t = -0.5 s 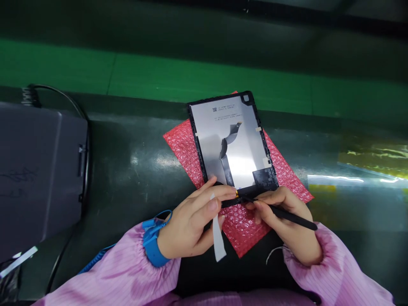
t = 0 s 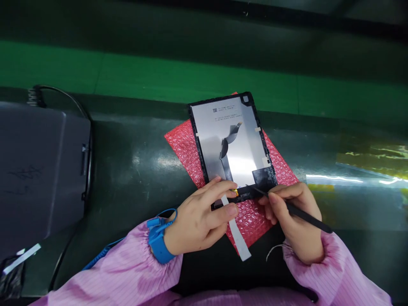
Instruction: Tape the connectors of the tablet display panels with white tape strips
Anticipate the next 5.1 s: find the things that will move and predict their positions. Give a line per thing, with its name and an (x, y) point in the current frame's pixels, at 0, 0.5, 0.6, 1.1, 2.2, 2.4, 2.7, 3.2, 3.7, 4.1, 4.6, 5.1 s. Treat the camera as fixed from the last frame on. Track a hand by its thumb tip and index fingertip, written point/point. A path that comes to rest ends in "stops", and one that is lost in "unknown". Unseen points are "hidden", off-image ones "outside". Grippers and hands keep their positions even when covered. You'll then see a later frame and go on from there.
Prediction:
black tweezers: (295, 210) (279, 193) (285, 190) (370, 152) (239, 145) (239, 144) (240, 143) (239, 145) (242, 165) (233, 169) (234, 165) (278, 153)
white tape strip: (236, 229) (256, 200) (260, 193) (284, 157) (215, 157) (216, 157) (216, 155) (215, 153) (213, 154) stops
left hand: (222, 212)/(238, 207) (208, 199)/(234, 190) (207, 199)/(233, 186) (218, 176)/(225, 159) (211, 171)/(214, 154) (209, 170)/(212, 153) (208, 169)/(212, 153) (208, 175)/(217, 164) (208, 175)/(217, 164) (208, 175)/(216, 166) (208, 174)/(212, 158) (206, 171)/(199, 142)
right hand: (270, 199)/(276, 203) (233, 207)/(258, 204) (233, 201)/(274, 202) (286, 153)/(341, 155) (212, 164)/(238, 144) (213, 158)/(237, 142) (214, 155)/(236, 141) (214, 155)/(234, 143) (218, 171)/(228, 175) (212, 185)/(214, 165) (213, 166)/(227, 159) (252, 156)/(275, 146)

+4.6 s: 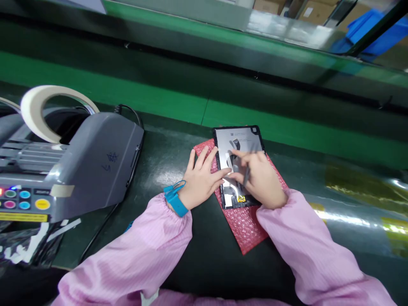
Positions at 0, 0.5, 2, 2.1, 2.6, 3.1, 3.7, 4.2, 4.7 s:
black tweezers: (247, 173) (280, 168) (390, 245) (384, 245) (369, 260) (371, 261) (404, 259) hidden hidden
tablet display panel: (241, 166) (247, 167) (345, 94) stops
red bubble wrap bag: (243, 190) (244, 193) (212, 94) stops
white tape strip: hidden hidden hidden hidden hidden hidden hidden (28, 240) (98, 226)
small yellow tape piece: hidden hidden hidden hidden hidden (325, 231) (338, 222) hidden hidden
left hand: (224, 180)/(228, 168) (222, 178)/(219, 154) (296, 235)/(309, 225) (298, 236)/(310, 226) (298, 234)/(311, 226) (298, 236)/(311, 226) (283, 229)/(297, 221) (93, 236)/(118, 218) (106, 216)/(100, 227)
right hand: (231, 171)/(241, 168) (260, 168)/(278, 164) (367, 225)/(363, 232) (360, 225)/(358, 233) (344, 237)/(346, 248) (343, 235)/(342, 247) (366, 231)/(364, 242) unknown

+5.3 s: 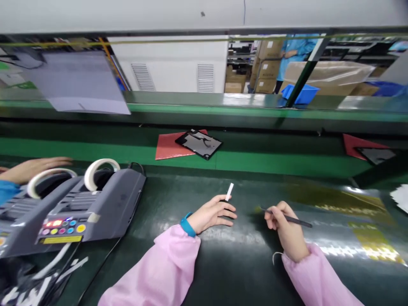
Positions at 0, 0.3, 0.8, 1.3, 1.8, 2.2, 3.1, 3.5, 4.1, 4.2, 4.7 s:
black tweezers: (288, 218) (287, 210) (288, 208) (320, 176) (340, 153) (332, 147) (260, 176) (255, 201) (295, 207) (286, 209) (259, 216)
tablet display panel: (376, 155) (376, 155) (376, 155) (376, 155) (345, 145) (334, 144) (241, 200) (231, 225) (258, 206) (252, 207) (235, 213)
red bubble wrap bag: (366, 149) (366, 149) (366, 149) (366, 149) (341, 142) (334, 140) (235, 184) (233, 206) (231, 221) (235, 217) (235, 217)
white tape strip: (229, 191) (229, 193) (230, 193) (228, 187) (235, 176) (247, 169) (198, 168) (194, 167) (188, 154) (184, 158) (180, 170)
small yellow tape piece: (258, 210) (261, 203) (265, 201) hidden hidden hidden hidden hidden hidden hidden hidden
left hand: (227, 205)/(230, 201) (226, 204)/(229, 201) (227, 204)/(230, 201) (225, 202)/(228, 197) (234, 192)/(236, 186) (250, 187)/(249, 179) (219, 193)/(203, 169) (212, 194)/(200, 169) (199, 170)/(193, 158) (194, 171)/(188, 162) (192, 191)/(184, 171)
right hand: (272, 206)/(275, 217) (275, 199)/(274, 208) (279, 197)/(278, 206) (308, 167)/(306, 169) (341, 151)/(341, 152) (324, 148)/(335, 144) (247, 185)/(256, 179) (240, 206)/(253, 200) (278, 198)/(294, 203) (271, 201)/(285, 206) (249, 212)/(261, 216)

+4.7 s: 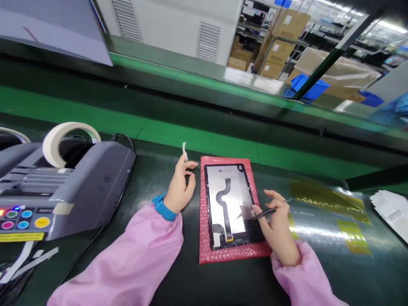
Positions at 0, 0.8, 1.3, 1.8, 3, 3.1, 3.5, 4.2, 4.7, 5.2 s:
black tweezers: (268, 212) (274, 248) (270, 256) (269, 262) (268, 261) (268, 262) (265, 260) (279, 254) (282, 205) (249, 202)
white tape strip: (185, 152) (246, 227) (245, 225) (246, 224) (247, 224) (247, 224) (246, 223) (245, 216) (262, 202) (230, 210)
left hand: (195, 177)/(188, 154) (221, 230)/(239, 209) (221, 228)/(239, 204) (223, 227)/(239, 203) (223, 227)/(240, 204) (223, 227)/(240, 204) (223, 227)/(240, 204) (223, 227)/(240, 206) (220, 226)/(238, 213) (226, 236)/(230, 230)
right hand: (257, 207)/(269, 211) (263, 240)/(269, 248) (252, 247)/(259, 253) (247, 250)/(244, 266) (246, 245)/(244, 265) (246, 245)/(245, 266) (246, 246)/(247, 258) (267, 243)/(266, 243) (253, 203)/(275, 208) (229, 207)/(246, 204)

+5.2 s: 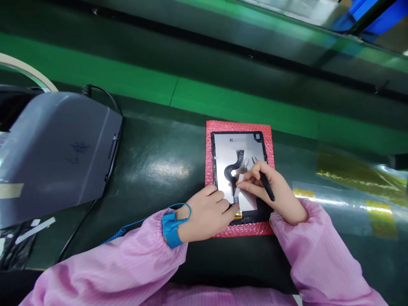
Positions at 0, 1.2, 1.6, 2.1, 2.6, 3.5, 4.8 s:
black tweezers: (265, 180) (247, 162) (248, 157) (265, 149) (274, 159) (305, 98) (350, 217)
tablet display panel: (242, 177) (242, 177) (242, 177) (242, 177) (246, 177) (194, 55) (194, 55)
red bubble wrap bag: (241, 178) (241, 178) (241, 178) (241, 178) (247, 184) (192, 60) (192, 60)
white tape strip: (238, 187) (228, 175) (228, 175) (161, 45) stops
left hand: (232, 213)/(236, 206) (232, 211)/(236, 209) (233, 219)/(243, 215) (228, 222)/(245, 214) (223, 224)/(248, 205) (212, 186)/(232, 177) unknown
right hand: (238, 185)/(259, 181) (225, 162)/(246, 157) (229, 156)/(247, 153) (252, 149)/(267, 147) (258, 159)/(274, 159) (285, 92)/(302, 99) (329, 201)/(325, 207)

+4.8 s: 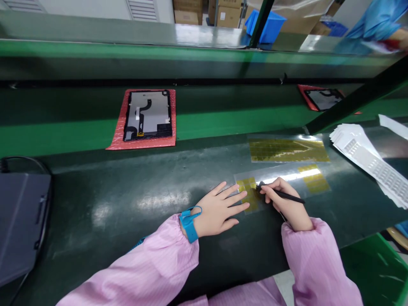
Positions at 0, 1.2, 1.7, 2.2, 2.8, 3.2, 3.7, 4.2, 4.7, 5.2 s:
black tweezers: (281, 194) hidden hidden (297, 189) (285, 129) (277, 120) (267, 108) (186, 169) (239, 195) (219, 181)
tablet display panel: (326, 99) (326, 99) (326, 99) (326, 99) (326, 99) (276, 90) (229, 77) (173, 141) (174, 163) (160, 160)
red bubble wrap bag: (322, 99) (322, 99) (322, 99) (322, 99) (322, 99) (287, 101) (252, 92) (163, 136) (173, 167) (169, 164)
white tape strip: hidden outside outside outside (77, 222) (118, 190) (146, 145) (120, 149) (94, 143) (124, 160)
small yellow tape piece: (252, 184) hidden hidden (264, 175) hidden hidden hidden (187, 139) (212, 176) hidden

